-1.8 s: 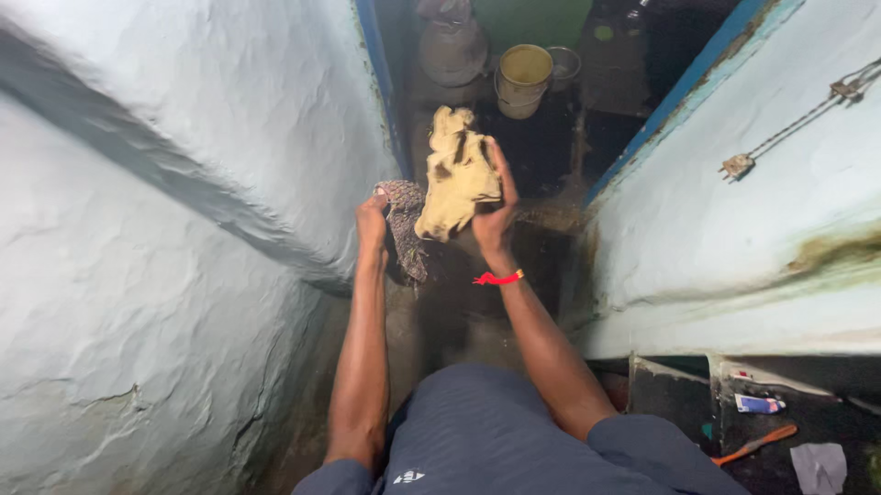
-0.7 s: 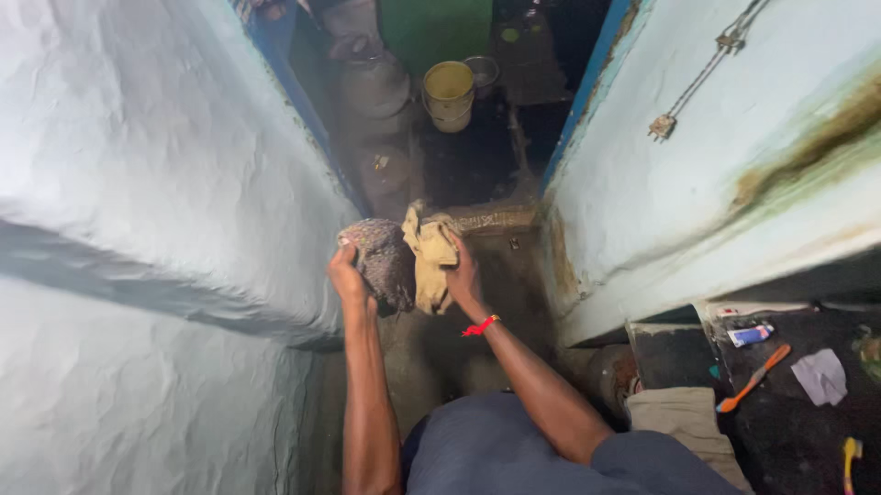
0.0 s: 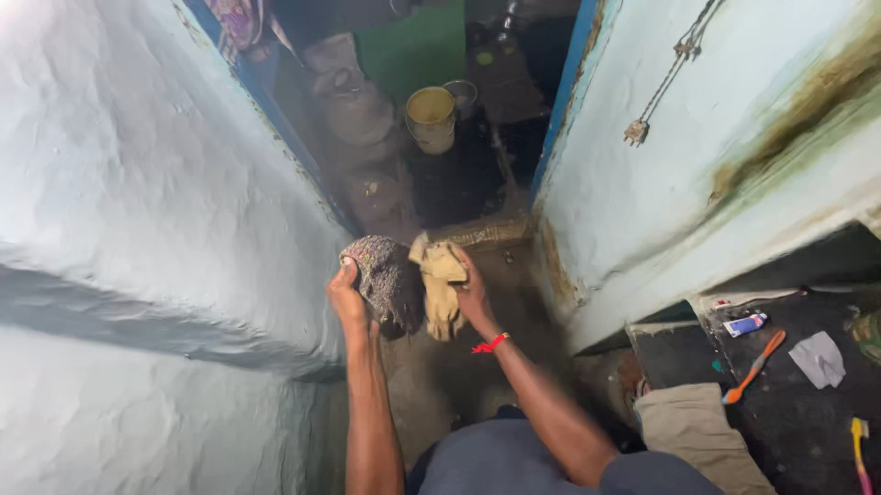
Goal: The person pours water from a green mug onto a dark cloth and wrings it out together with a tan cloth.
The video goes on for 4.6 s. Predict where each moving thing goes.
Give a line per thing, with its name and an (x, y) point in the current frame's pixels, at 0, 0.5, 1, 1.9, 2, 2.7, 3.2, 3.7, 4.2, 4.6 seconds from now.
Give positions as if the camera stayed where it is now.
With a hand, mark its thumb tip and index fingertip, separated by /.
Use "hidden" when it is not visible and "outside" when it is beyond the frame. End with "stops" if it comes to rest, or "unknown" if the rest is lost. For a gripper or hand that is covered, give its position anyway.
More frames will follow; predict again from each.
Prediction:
dark speckled knitted cloth: (383, 279) (382, 282) (378, 274) (408, 225) (422, 222) (416, 239) (409, 290) (421, 335) (471, 373) (502, 365)
tan cloth: (440, 281) (404, 263) (436, 267) (481, 210) (474, 215) (460, 204) (444, 255) (419, 269) (465, 291) (496, 292)
left hand: (348, 260)/(365, 253) (360, 261)/(375, 257) (352, 261)/(361, 279) (394, 207)/(397, 214) (408, 196)/(414, 204) (397, 213)/(401, 218) (385, 248)/(383, 243) (420, 309)/(424, 290) (472, 332)/(472, 316) (488, 315)/(493, 293)
right hand: (452, 281)/(453, 245) (422, 291)/(425, 252) (440, 264)/(453, 220) (490, 222)/(488, 165) (487, 218)/(488, 176) (478, 199)/(478, 173) (451, 249)/(451, 222) (443, 278)/(437, 251) (480, 313)/(476, 271) (511, 339)/(522, 280)

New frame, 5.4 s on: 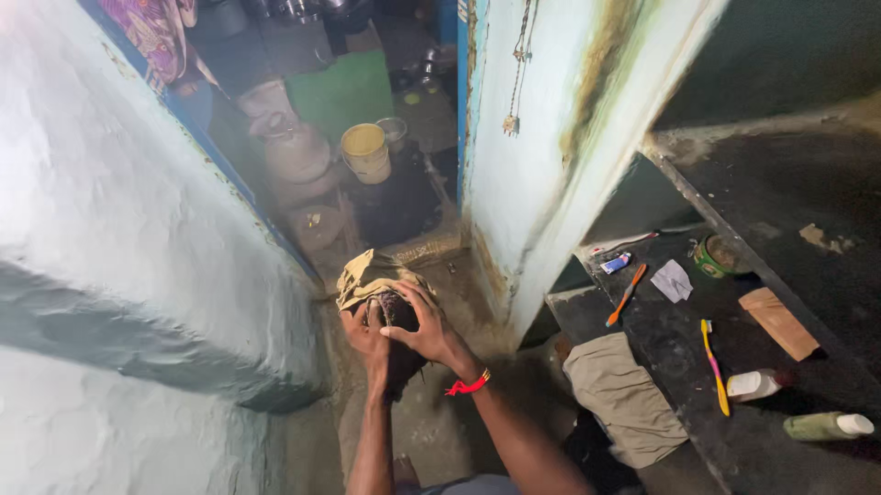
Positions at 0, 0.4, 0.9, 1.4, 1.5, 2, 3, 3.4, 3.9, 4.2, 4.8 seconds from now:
dark speckled knitted cloth: (396, 337) (407, 338) (513, 327) (597, 419) (603, 435) (608, 440) (445, 409) (407, 417) (467, 407) (513, 422) (581, 470)
tan cloth: (372, 279) (386, 266) (512, 281) (650, 365) (644, 376) (624, 395) (445, 356) (388, 371) (472, 368) (507, 376) (595, 416)
green plastic mug: hidden hidden outside outside outside outside (545, 447) (463, 442) (517, 481) outside outside
left hand: (374, 304)/(372, 301) (395, 290)/(393, 287) (512, 301)/(506, 291) (616, 370)/(616, 360) (618, 386)/(620, 380) (581, 400)/(582, 402) (429, 379)/(439, 375) (399, 387)/(407, 385) (457, 387)/(463, 390) (513, 397)/(513, 406) (555, 430)/(557, 432)
right hand: (385, 331)/(398, 283) (402, 308)/(418, 266) (525, 325)/(580, 306) (664, 412)/(740, 427) (688, 438)/(765, 461) outside (557, 434)/(553, 433) (506, 426)/(503, 428) (562, 482)/(565, 463) outside outside

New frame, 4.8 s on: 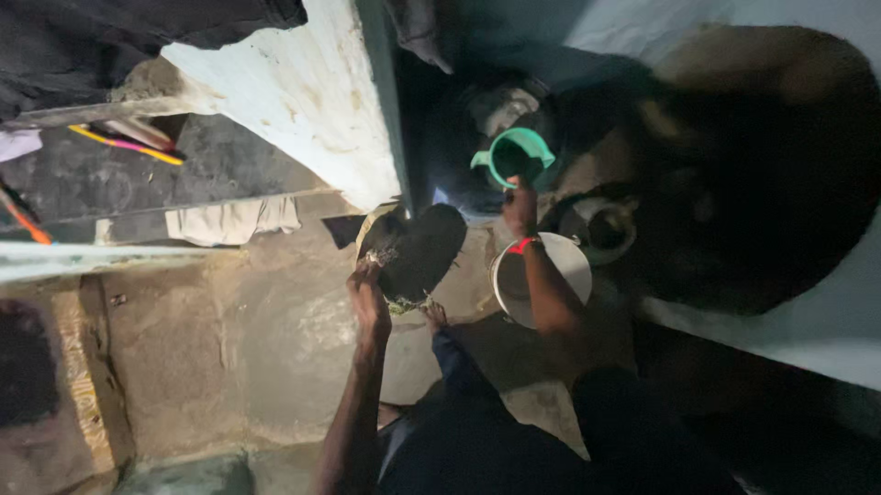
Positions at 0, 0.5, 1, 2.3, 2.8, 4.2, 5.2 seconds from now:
dark speckled knitted cloth: (410, 258) (377, 261) (350, 303) (128, 395) (91, 420) (88, 423) (66, 434)
tan cloth: (372, 227) (338, 243) (309, 277) (138, 291) (190, 332) (107, 364) (78, 369)
green plastic mug: (518, 158) (548, 138) (548, 138) (548, 138) hidden hidden hidden
left hand: (371, 270)/(376, 266) (354, 270)/(358, 268) (328, 308)/(331, 308) (54, 425)/(58, 411) (13, 478)/(18, 460) outside (99, 464)/outside
right hand: (508, 185)/(507, 174) (496, 206)/(511, 173) (364, 264)/(356, 227) (204, 276)/(191, 264) (176, 315)/(147, 313) (101, 364)/(52, 372) (73, 360)/outside

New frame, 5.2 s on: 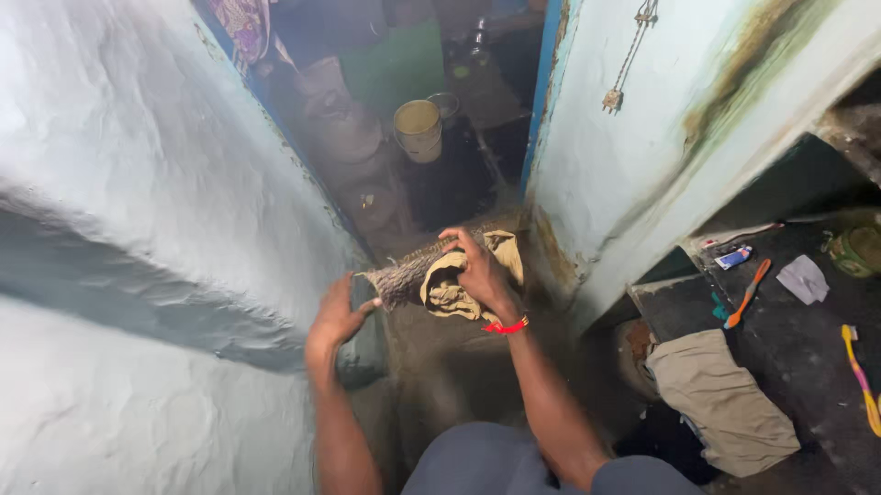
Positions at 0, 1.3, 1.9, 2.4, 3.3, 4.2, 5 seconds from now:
dark speckled knitted cloth: (403, 281) (413, 303) (407, 314) (420, 323) (405, 273) (405, 276) (446, 279)
tan cloth: (461, 282) (460, 295) (449, 302) (455, 275) (482, 264) (454, 290) (491, 267)
left hand: (376, 301)/(350, 271) (424, 305)/(412, 283) (404, 290)/(401, 288) (418, 286)/(424, 283) (361, 260)/(378, 258) (380, 255)/(385, 246) (424, 298)/(401, 265)
right hand: (466, 274)/(444, 236) (428, 298)/(424, 254) (465, 284)/(445, 261) (456, 268)/(455, 240) (496, 272)/(500, 243) (442, 294)/(441, 249) (498, 270)/(507, 243)

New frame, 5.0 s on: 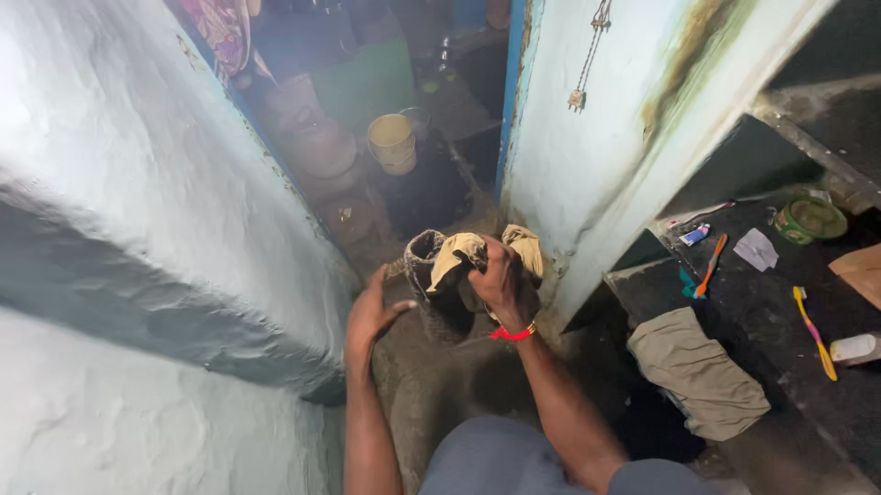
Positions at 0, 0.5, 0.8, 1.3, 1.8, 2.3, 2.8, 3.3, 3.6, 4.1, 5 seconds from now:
dark speckled knitted cloth: (428, 278) (434, 277) (432, 295) (402, 266) (408, 225) (404, 224) (410, 219) (372, 241) (369, 235) (348, 235) (370, 289)
tan cloth: (471, 261) (478, 262) (469, 263) (442, 276) (461, 277) (472, 291) (441, 288) (436, 260) (429, 290) (394, 242) (406, 263)
left hand: (408, 299)/(382, 269) (427, 276)/(428, 274) (426, 270)/(424, 269) (389, 263)/(391, 258) (421, 250)/(418, 248) (389, 241)/(383, 230) (407, 250)/(402, 248) (367, 248)/(360, 250) (362, 249)/(361, 245) (376, 258)/(374, 248) (355, 287)/(350, 279)
right hand: (477, 265)/(483, 237) (497, 248)/(499, 234) (468, 258)/(475, 252) (462, 294)/(458, 267) (460, 253)/(463, 232) (478, 267)/(476, 252) (432, 259)/(437, 243) (434, 240)/(443, 228) (419, 265)/(425, 248) (399, 256)/(398, 211) (415, 268)/(400, 245)

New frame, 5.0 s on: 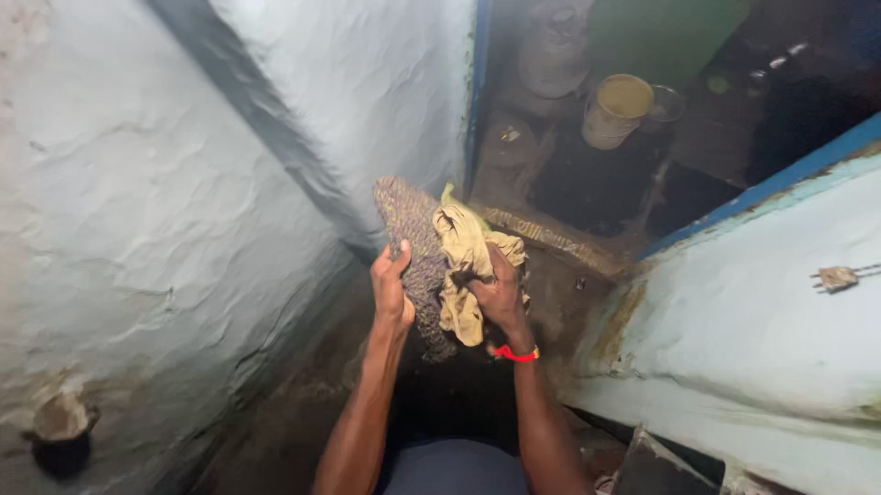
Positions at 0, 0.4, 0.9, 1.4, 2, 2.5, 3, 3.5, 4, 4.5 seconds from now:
dark speckled knitted cloth: (416, 254) (389, 259) (334, 268) (320, 237) (296, 276) (284, 253) (324, 293) (327, 308) (297, 311) (288, 319)
tan cloth: (468, 261) (469, 265) (427, 276) (368, 290) (357, 301) (366, 317) (373, 336) (388, 347) (353, 365) (363, 348)
left hand: (406, 242)/(412, 228) (360, 256)/(363, 242) (299, 281)/(310, 262) (321, 270)/(313, 255) (269, 270)/(285, 254) (311, 309)/(322, 282) (315, 294)/(319, 264) (302, 311)/(306, 283) (295, 331)/(309, 306) (272, 313)/(283, 283)
right hand: (470, 273)/(479, 242) (469, 273)/(473, 245) (425, 289)/(428, 259) (363, 296)/(359, 263) (351, 310)/(360, 274) (362, 321)/(375, 295) (376, 357)/(379, 322) (394, 379)/(393, 334) (365, 394)/(365, 348) (359, 386)/(371, 341)

